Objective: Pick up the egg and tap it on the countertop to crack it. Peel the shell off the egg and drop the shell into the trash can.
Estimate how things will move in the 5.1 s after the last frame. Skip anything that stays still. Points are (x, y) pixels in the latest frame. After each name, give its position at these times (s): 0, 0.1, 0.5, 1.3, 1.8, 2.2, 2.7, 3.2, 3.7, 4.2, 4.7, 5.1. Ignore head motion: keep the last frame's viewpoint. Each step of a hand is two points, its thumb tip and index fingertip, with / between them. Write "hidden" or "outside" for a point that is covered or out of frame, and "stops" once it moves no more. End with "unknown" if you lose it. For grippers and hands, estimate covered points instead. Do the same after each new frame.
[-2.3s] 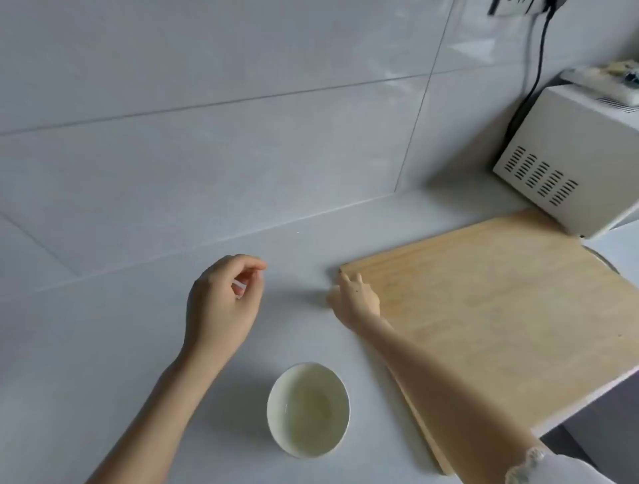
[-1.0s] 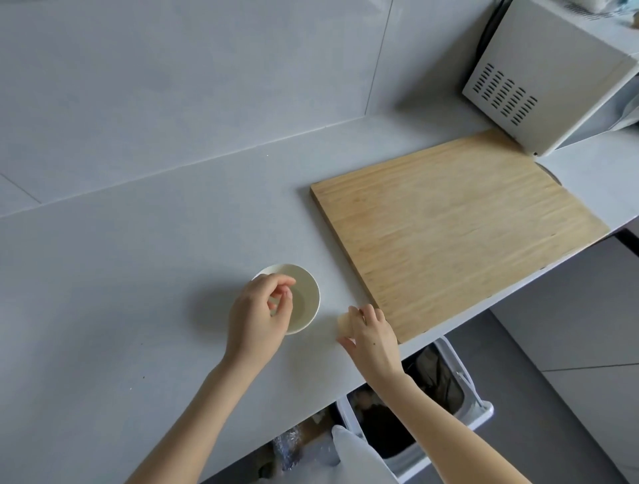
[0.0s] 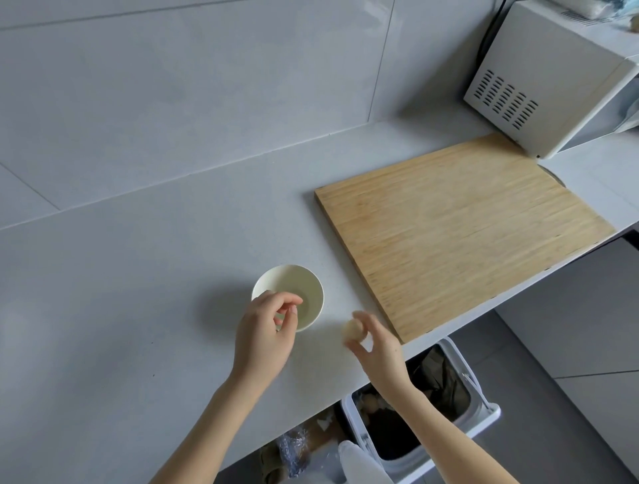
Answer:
egg: (354, 330) (354, 333) (363, 314) (360, 337) (361, 326) (374, 327) (385, 320) (400, 317) (431, 365) (449, 389) (459, 395) (442, 391)
left hand: (290, 306)/(302, 303) (292, 308)/(304, 306) (289, 310)/(300, 307) (292, 315)/(303, 314) (355, 322)/(361, 324) (369, 318)/(374, 315) (384, 315)/(378, 309) (402, 307)/(401, 307) (442, 351)/(438, 355) (457, 362)/(459, 374) (470, 383)/(462, 382) (441, 366)/(444, 374)
right hand: (343, 340)/(351, 315) (344, 345)/(353, 322) (354, 322)/(357, 297) (351, 346)/(351, 326) (346, 337)/(362, 312) (376, 326)/(374, 304) (409, 316)/(393, 305) (412, 317)/(405, 302) (456, 362)/(439, 350) (467, 371)/(440, 356) (457, 374)/(445, 372) (450, 380)/(433, 365)

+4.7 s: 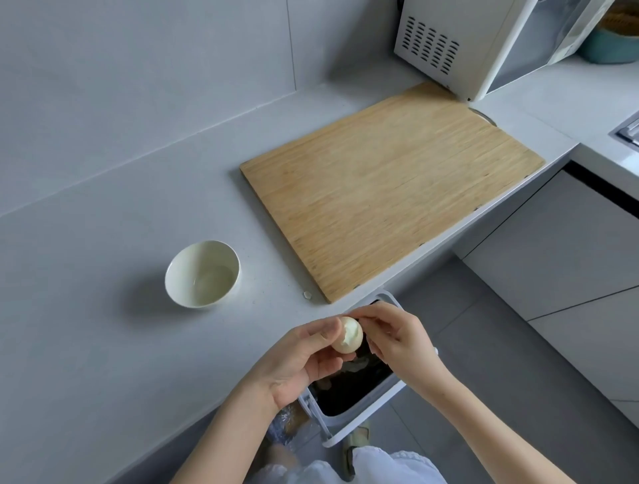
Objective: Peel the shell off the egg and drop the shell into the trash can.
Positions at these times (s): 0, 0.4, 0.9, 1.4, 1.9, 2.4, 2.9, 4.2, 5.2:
egg: (346, 335) (340, 336) (333, 332) (333, 341) (339, 334) (342, 332) (333, 337) (331, 335) (334, 344)
left hand: (345, 320)/(360, 325) (335, 311)/(346, 320) (330, 314)/(338, 321) (332, 318)/(333, 322) (338, 310)/(338, 319) (339, 318)/(343, 319) (331, 332)/(334, 321) (324, 324)/(332, 312) (330, 329)/(338, 323)
right hand: (360, 318)/(347, 318) (346, 324)/(332, 313) (358, 328)/(348, 325) (333, 331)/(324, 313) (351, 310)/(335, 304) (359, 305)/(357, 321) (342, 322)/(330, 318) (347, 323)/(349, 330) (338, 323)/(329, 321)

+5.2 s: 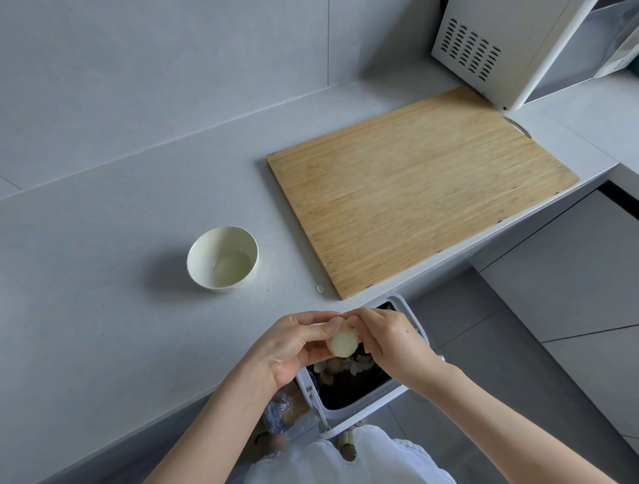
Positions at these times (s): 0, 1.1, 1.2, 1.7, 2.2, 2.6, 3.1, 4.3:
egg: (342, 339) (343, 339) (344, 338) (340, 334) (341, 340) (340, 341) (338, 335) (334, 330)
left hand: (341, 324)/(348, 319) (341, 329)/(347, 321) (341, 329)/(347, 321) (332, 328)/(342, 316) (342, 325)/(341, 320) (344, 325)/(341, 320) (339, 320)/(336, 316) (333, 318)/(331, 312)
right hand: (348, 319)/(340, 317) (350, 323)/(353, 325) (352, 321)/(353, 325) (369, 316)/(358, 311) (342, 323)/(328, 312) (344, 331)/(341, 323) (348, 316)/(351, 323) (344, 312)/(335, 316)

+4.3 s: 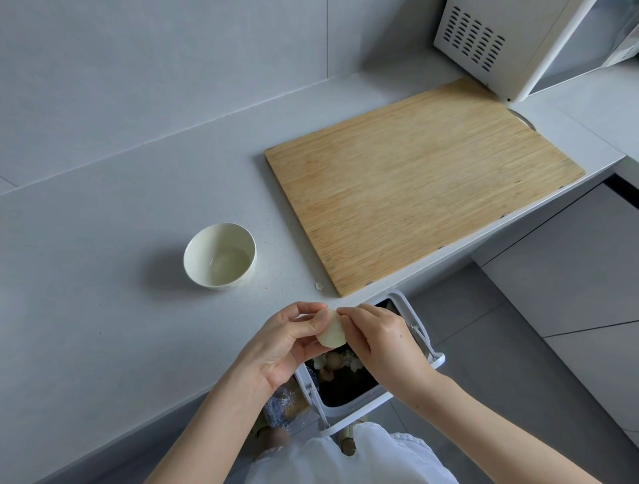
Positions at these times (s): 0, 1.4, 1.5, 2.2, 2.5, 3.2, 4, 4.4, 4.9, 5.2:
left hand: (331, 318)/(329, 311) (338, 316)/(346, 326) (338, 319)/(345, 326) (335, 324)/(344, 325) (339, 323)/(347, 320) (335, 322)/(344, 321) (331, 319)/(333, 316) (335, 321)/(337, 316) (326, 316)/(338, 311) (324, 315)/(341, 308)
right hand: (342, 311)/(333, 315) (336, 323)/(337, 314) (339, 324)/(337, 318) (358, 327)/(344, 317) (343, 319)/(338, 311) (347, 323)/(333, 308) (359, 319)/(362, 332) (340, 320)/(361, 338) (362, 320)/(377, 342) (354, 328)/(344, 320)

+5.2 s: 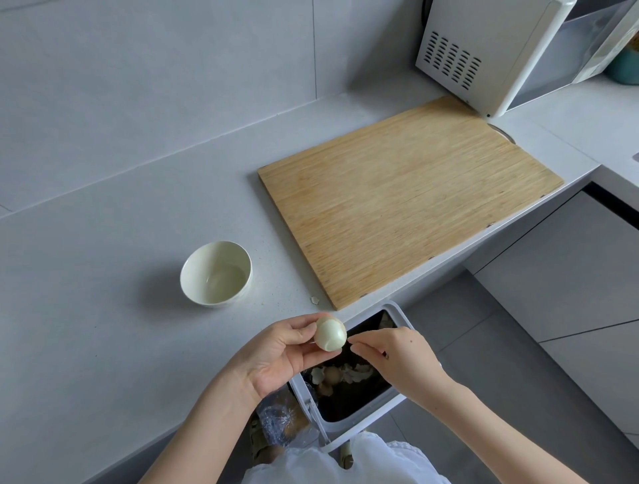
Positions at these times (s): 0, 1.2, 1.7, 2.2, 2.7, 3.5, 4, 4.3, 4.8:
left hand: (320, 328)/(337, 321) (333, 323)/(338, 316) (332, 318)/(337, 305) (335, 319)/(339, 314) (337, 319)/(337, 315) (326, 321)/(339, 311) (337, 318)/(343, 313) (338, 334)/(337, 323) (341, 330)/(336, 325)
right hand: (350, 340)/(340, 332) (336, 322)/(345, 330) (355, 313)/(342, 313) (340, 317)/(335, 316) (346, 316)/(346, 320) (369, 319)/(347, 320) (341, 310)/(347, 330) (319, 341)/(338, 332) (335, 327)/(339, 334)

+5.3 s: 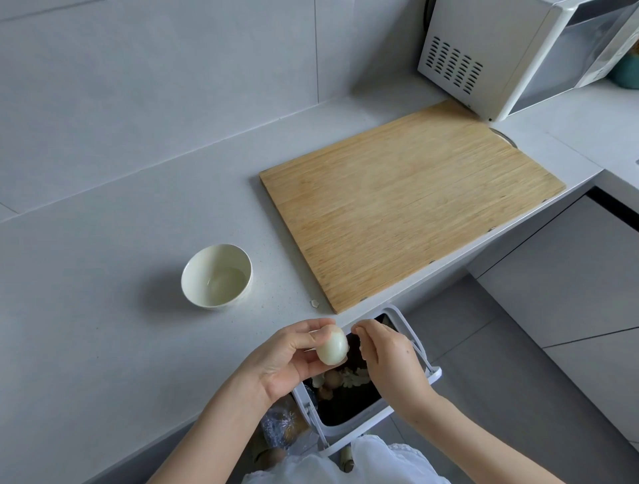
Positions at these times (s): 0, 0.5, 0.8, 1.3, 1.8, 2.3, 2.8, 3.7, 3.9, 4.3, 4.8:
left hand: (334, 332)/(340, 326) (327, 330)/(335, 331) (329, 328)/(340, 324) (340, 324)/(352, 323) (338, 333)/(344, 334) (330, 323)/(339, 325) (332, 323)/(347, 322) (330, 325)/(343, 324) (332, 325)/(346, 324) (326, 322)/(340, 326) (341, 327)/(349, 326)
right hand: (360, 329)/(352, 329) (347, 340)/(357, 352) (351, 329)/(348, 332) (339, 319)/(344, 324) (345, 328)/(352, 344) (349, 325)/(344, 334) (338, 323)/(329, 320) (334, 323)/(323, 316) (343, 328)/(329, 316) (357, 336)/(345, 325) (327, 338)/(329, 316)

